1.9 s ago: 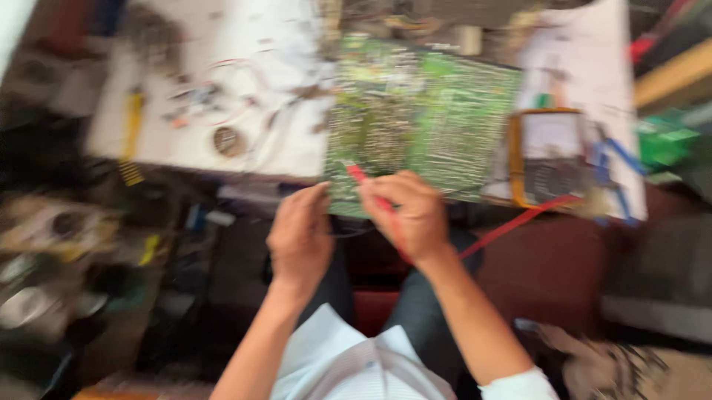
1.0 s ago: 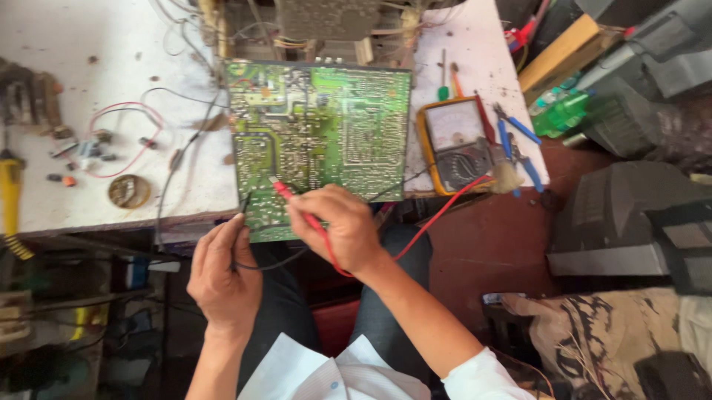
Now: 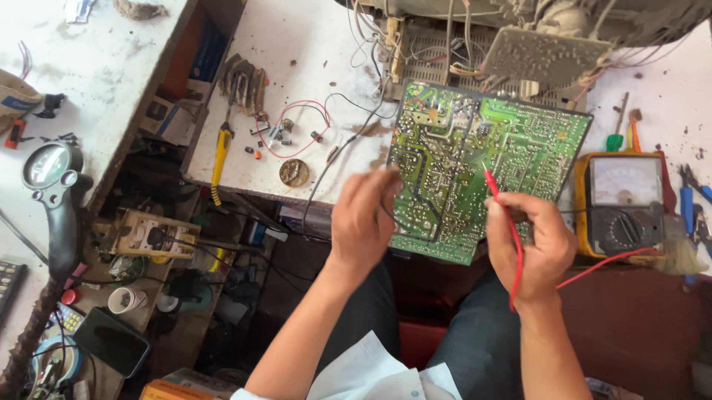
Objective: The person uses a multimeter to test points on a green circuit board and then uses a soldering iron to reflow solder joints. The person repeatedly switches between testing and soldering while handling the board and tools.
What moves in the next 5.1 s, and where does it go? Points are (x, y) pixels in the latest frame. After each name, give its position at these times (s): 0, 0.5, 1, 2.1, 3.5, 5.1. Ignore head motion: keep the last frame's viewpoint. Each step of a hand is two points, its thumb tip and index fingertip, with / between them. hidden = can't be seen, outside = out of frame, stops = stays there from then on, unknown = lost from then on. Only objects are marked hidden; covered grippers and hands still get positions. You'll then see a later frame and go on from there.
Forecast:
red multimeter probe: (495, 191) (435, 259) hidden (695, 280) (505, 305) hidden
black multimeter probe: (390, 169) hidden hidden (642, 305) (487, 294) hidden
black power plug: (157, 237) (157, 237) (195, 217) (190, 269) hidden hidden
left hand: (393, 185)/(395, 169) (430, 291)/(412, 282) (218, 224)/(223, 226) (201, 255)/(171, 242) (415, 307)/(407, 298) outside
right hand: (490, 205)/(500, 201) (430, 285)/(433, 264) (478, 270)/(477, 253) outside/(679, 303) (515, 305)/(509, 285) (444, 276)/(441, 258)

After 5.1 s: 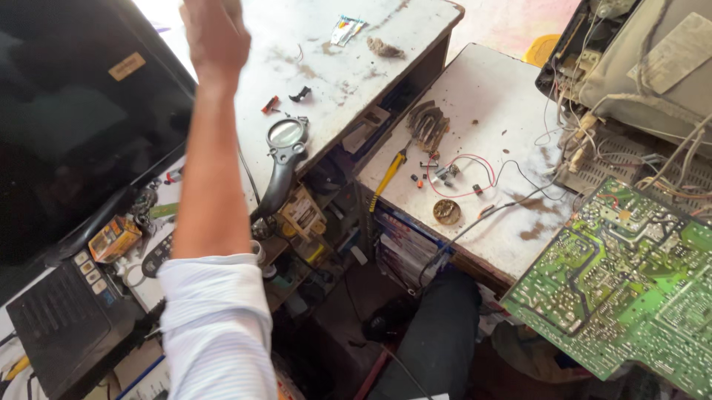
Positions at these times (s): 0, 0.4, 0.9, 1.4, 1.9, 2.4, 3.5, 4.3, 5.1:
white test bulb with wire leads: hidden hidden (399, 303) (485, 235) (496, 226) stops
left hand: (233, 34)/outside (231, 32)/outside (406, 332)/(409, 290) (487, 261)/(471, 208) (494, 295)/(485, 280) (500, 325)/(503, 328) (522, 327)/(522, 317) (512, 287)/(518, 277) (515, 282)/(518, 275)
right hand: (532, 389)/(536, 369) outside/(442, 359) (569, 396)/(536, 371) outside (532, 358)/(516, 345) (534, 351)/(519, 336) (556, 333)/(547, 326) (545, 297)/(550, 295) (540, 291)/(544, 289)

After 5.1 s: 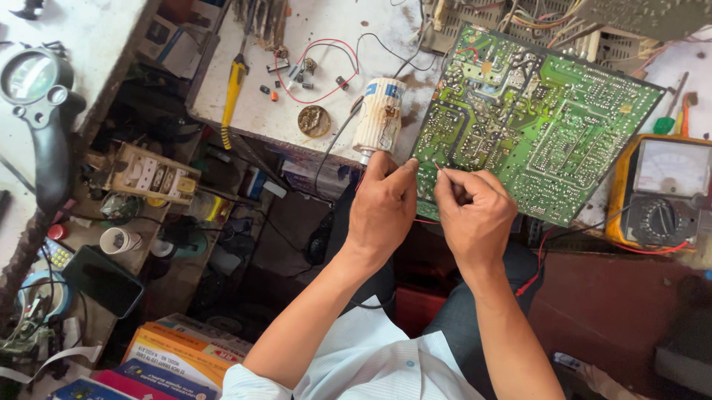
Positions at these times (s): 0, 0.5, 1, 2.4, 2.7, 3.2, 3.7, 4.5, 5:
white test bulb with wire leads: (379, 117) (379, 117) (379, 117) outside outside outside outside outside outside
yellow soldering iron: (237, 72) (237, 72) (237, 72) (237, 72) (237, 72) (237, 72) (237, 72) (237, 72) (239, 88)
left hand: (416, 175)/(417, 166) (414, 175)/(417, 161) (400, 151)/(365, 129) outside (8, 72)/outside (23, 91)/outside (30, 103)/outside (270, 212)/(257, 191) (245, 106)/(234, 110)
right hand: (442, 175)/(446, 172) (440, 174)/(445, 170) (418, 211)/(417, 200) (403, 244)/(403, 238) (423, 251)/(425, 246) (435, 261)/(434, 255) (449, 271)/(450, 261) (406, 283)/(418, 257) (384, 281)/(381, 266)

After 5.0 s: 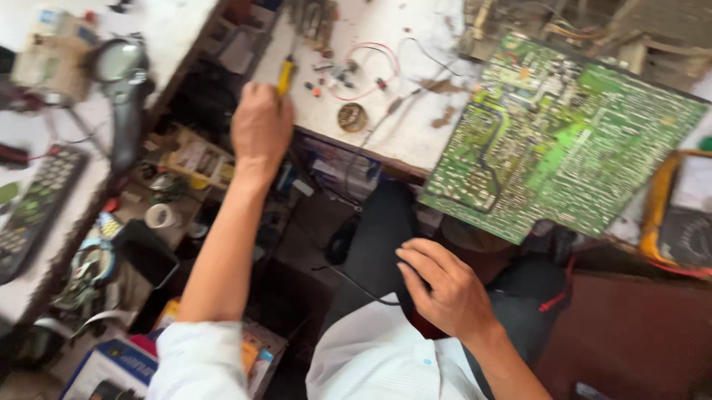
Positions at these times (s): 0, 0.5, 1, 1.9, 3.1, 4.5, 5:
yellow soldering iron: (286, 76) (407, 201) (646, 309) (579, 190) (550, 159) (551, 153) (546, 153)
left hand: (289, 94)/(279, 97) (398, 255)/(395, 234) (404, 229)/(402, 215) (403, 204)/(402, 193) (389, 218)/(379, 221) (490, 82)/(483, 104) (489, 83)/(482, 104)
right hand: (403, 267)/(402, 250) (384, 237)/(401, 210) (708, 338)/(675, 293) (584, 210)/(588, 195) (551, 177)/(558, 168) (551, 174)/(561, 164) (545, 171)/(554, 162)

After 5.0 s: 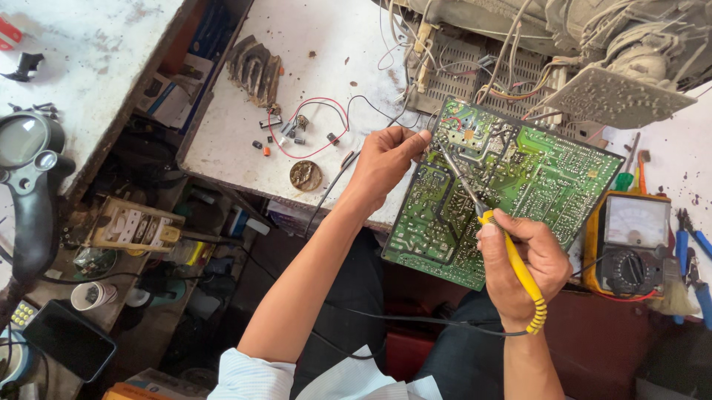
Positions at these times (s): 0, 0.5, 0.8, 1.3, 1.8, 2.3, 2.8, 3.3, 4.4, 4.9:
yellow soldering iron: (492, 222) (495, 227) (480, 230) (485, 230) (486, 230) (478, 230) (497, 230) (523, 245) (477, 237) (480, 238)
left hand: (427, 134)/(423, 152) (426, 135)/(421, 153) (426, 137)/(420, 154) (423, 138)/(419, 154) (419, 145)/(417, 159) (415, 152)/(413, 162) (414, 153)/(412, 162) (398, 143)/(407, 162) (409, 156)/(408, 163) (410, 156)/(409, 163)
right hand: (491, 227)/(498, 217) (491, 231)/(501, 220) (474, 232)/(486, 220) (482, 234)/(494, 223) (484, 232)/(495, 223) (477, 232)/(489, 222) (501, 236)/(505, 225) (536, 249)/(532, 240) (469, 240)/(481, 227) (474, 239)/(484, 228)

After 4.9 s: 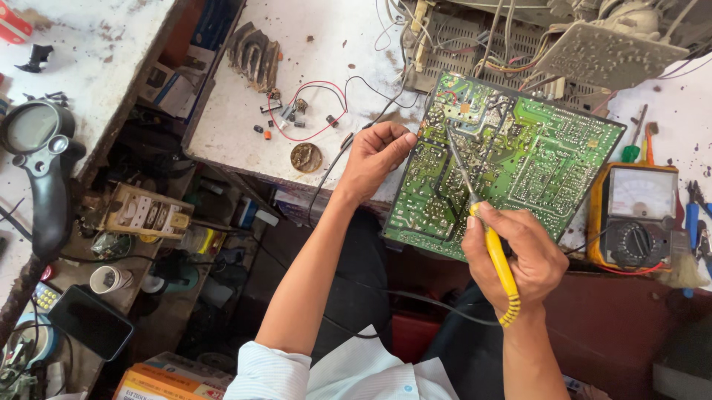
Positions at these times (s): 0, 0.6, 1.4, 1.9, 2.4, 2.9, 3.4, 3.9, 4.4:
yellow soldering iron: (478, 213) (474, 214) (486, 217) (489, 218) (493, 216) (486, 217) (505, 224) (346, 220) (238, 96)
left hand: (411, 137)/(410, 144) (411, 138)/(411, 145) (412, 139)/(412, 146) (412, 138)/(411, 145) (412, 138)/(412, 145) (414, 138)/(413, 145) (414, 137)/(412, 143) (355, 245)/(355, 240) (230, 113)/(228, 111)
right hand: (472, 215)/(482, 202) (468, 216)/(478, 204) (484, 220)/(495, 209) (488, 219)/(498, 210) (491, 218)/(502, 208) (484, 219)/(496, 212) (500, 227)/(513, 218) (339, 256)/(367, 211) (405, 318)/(393, 294)

